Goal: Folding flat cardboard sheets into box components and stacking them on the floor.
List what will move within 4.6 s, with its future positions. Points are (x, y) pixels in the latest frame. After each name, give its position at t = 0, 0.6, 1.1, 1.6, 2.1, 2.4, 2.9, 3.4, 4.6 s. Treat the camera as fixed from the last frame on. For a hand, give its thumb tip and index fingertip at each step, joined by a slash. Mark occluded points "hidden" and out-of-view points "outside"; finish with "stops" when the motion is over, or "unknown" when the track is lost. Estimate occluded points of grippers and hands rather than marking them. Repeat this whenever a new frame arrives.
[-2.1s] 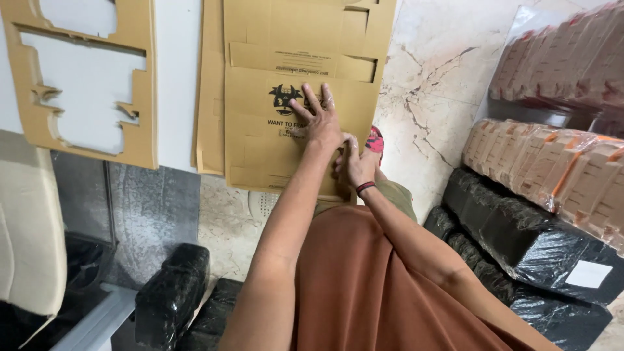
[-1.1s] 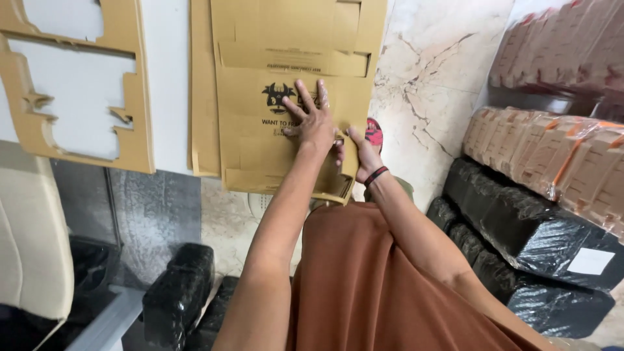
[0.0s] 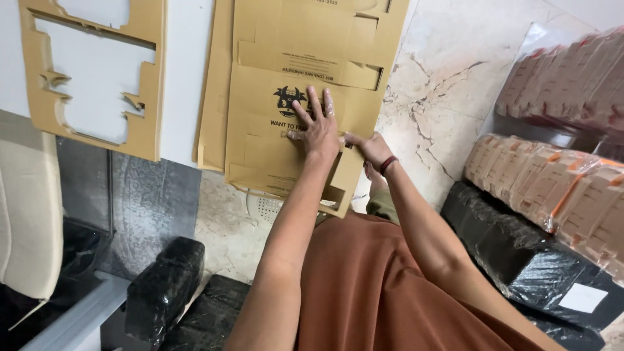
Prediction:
stack of printed die-cut cardboard sheets: (308, 72) (310, 70) (298, 56) (315, 60) (323, 55) (337, 66) (399, 73) (437, 21) (289, 94)
left hand: (341, 139)/(326, 90) (317, 142)/(333, 109) (319, 144)/(317, 124) (269, 80)/(269, 58) (258, 37)/(243, 35) (287, 51)/(277, 54) (398, 105)/(367, 113) (438, 165)/(413, 152) (350, 119)/(364, 115)
right hand: (335, 135)/(343, 140) (348, 111)/(347, 119) (320, 112)/(322, 119) (361, 94)/(365, 110) (382, 79)/(379, 76) (394, 86)/(383, 90) (449, 87)/(429, 94) outside outside

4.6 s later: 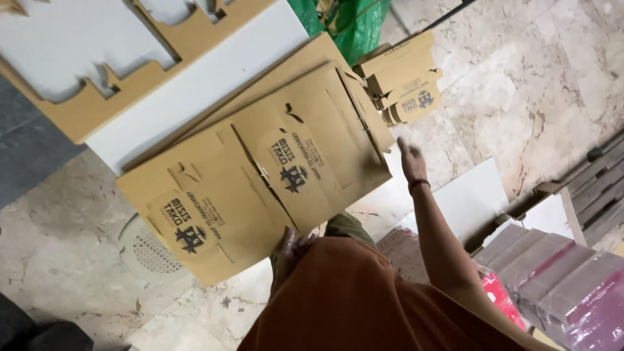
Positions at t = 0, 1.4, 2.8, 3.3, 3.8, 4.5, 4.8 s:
stack of printed die-cut cardboard sheets: (258, 175) (274, 170) (265, 165) (279, 155) (281, 164) (287, 168) (278, 166)
left hand: (294, 228)/(303, 228) (373, 136)/(336, 117) (321, 68)/(323, 63) (340, 63)/(346, 40) (346, 103)/(340, 68) (365, 148)/(340, 114) (345, 148)/(342, 126)
right hand: (391, 137)/(404, 142) (386, 147)/(390, 144) (353, 101)/(361, 97) (384, 147)/(389, 135) (402, 142)/(398, 148) (386, 158)/(395, 178) (392, 151)/(378, 171)

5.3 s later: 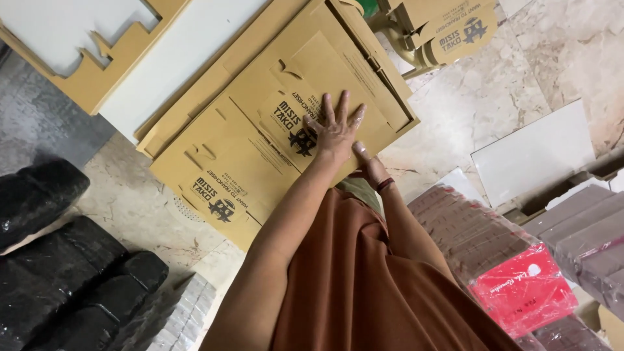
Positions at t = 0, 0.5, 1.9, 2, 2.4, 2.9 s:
stack of printed die-cut cardboard sheets: (273, 137) (273, 134) (273, 134) (273, 131) (268, 120) (275, 129)
left hand: (343, 153)/(361, 108) (335, 150)/(362, 107) (319, 134)/(350, 125) (322, 134)/(347, 126) (316, 130)/(337, 121) (308, 138)/(345, 119)
right hand: (352, 137)/(354, 137) (343, 147)/(345, 149) (341, 149)/(345, 157) (341, 151)/(343, 156) (325, 156)/(333, 148) (356, 156)/(360, 164)

